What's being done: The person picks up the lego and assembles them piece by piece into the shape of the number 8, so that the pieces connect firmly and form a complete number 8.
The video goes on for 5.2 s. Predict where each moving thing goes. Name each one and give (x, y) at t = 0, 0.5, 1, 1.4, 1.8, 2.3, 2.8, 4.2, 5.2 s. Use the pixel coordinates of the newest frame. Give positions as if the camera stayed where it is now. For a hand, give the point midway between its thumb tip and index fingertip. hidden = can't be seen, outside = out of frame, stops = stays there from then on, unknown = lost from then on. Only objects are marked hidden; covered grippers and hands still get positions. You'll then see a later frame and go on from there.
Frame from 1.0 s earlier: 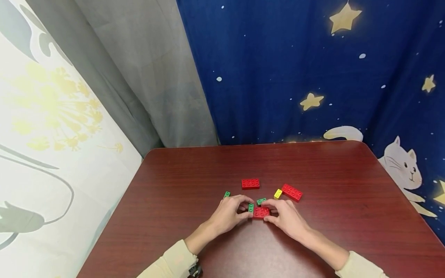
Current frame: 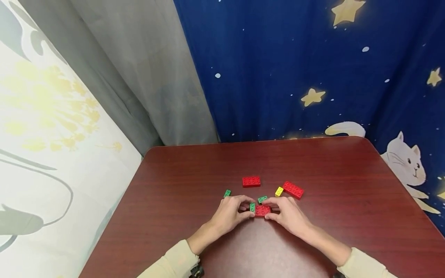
right hand: (259, 210) (259, 210) (264, 199) (259, 199) (257, 199) (258, 197) (259, 199) (257, 198) (262, 205)

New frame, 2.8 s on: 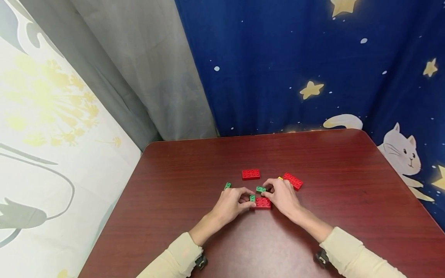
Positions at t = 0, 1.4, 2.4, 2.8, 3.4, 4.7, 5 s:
small green lego brick: (261, 189) (262, 189) (268, 194) (268, 198) stops
right hand: (259, 191) (256, 190) (262, 196) (263, 200) stops

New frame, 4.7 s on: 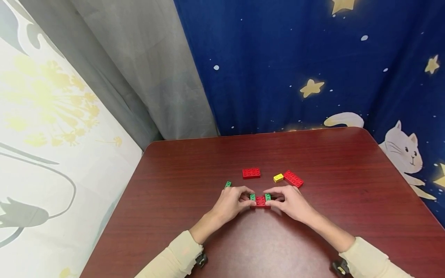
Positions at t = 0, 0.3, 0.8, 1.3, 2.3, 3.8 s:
left hand: (252, 200) (252, 200) (251, 198) (251, 198) (251, 198) (242, 167)

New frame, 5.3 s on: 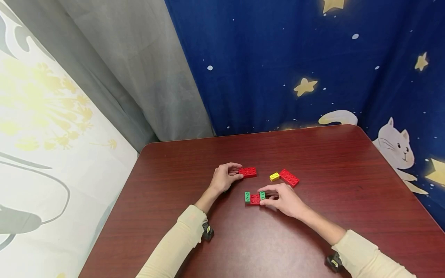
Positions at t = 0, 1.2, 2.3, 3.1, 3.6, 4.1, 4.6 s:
red lego brick: (248, 172) (249, 174) (254, 190) stops
left hand: (239, 171) (239, 174) (244, 190) (245, 192) stops

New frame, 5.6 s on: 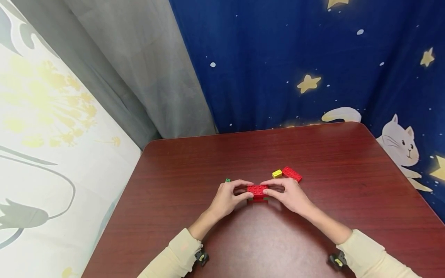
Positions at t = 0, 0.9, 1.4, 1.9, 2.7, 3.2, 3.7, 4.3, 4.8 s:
left hand: (250, 191) (250, 191) (250, 191) (248, 189) (249, 190) (249, 191) (249, 191) (244, 187) (223, 174)

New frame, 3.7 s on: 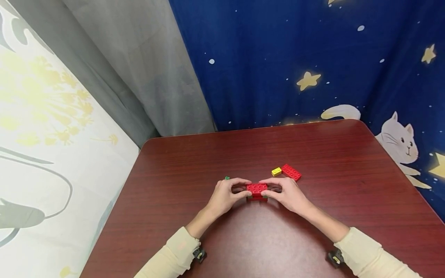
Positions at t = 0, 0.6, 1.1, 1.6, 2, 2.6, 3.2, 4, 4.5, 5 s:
small green lego brick: (227, 178) (227, 178) (227, 178) (227, 178) (227, 181) (228, 181) (230, 181) (240, 181) (246, 181) (248, 184)
left hand: (248, 189) (244, 185) (222, 172) (223, 177) (223, 178) (224, 180) (226, 180) (236, 179) (242, 181) (245, 184)

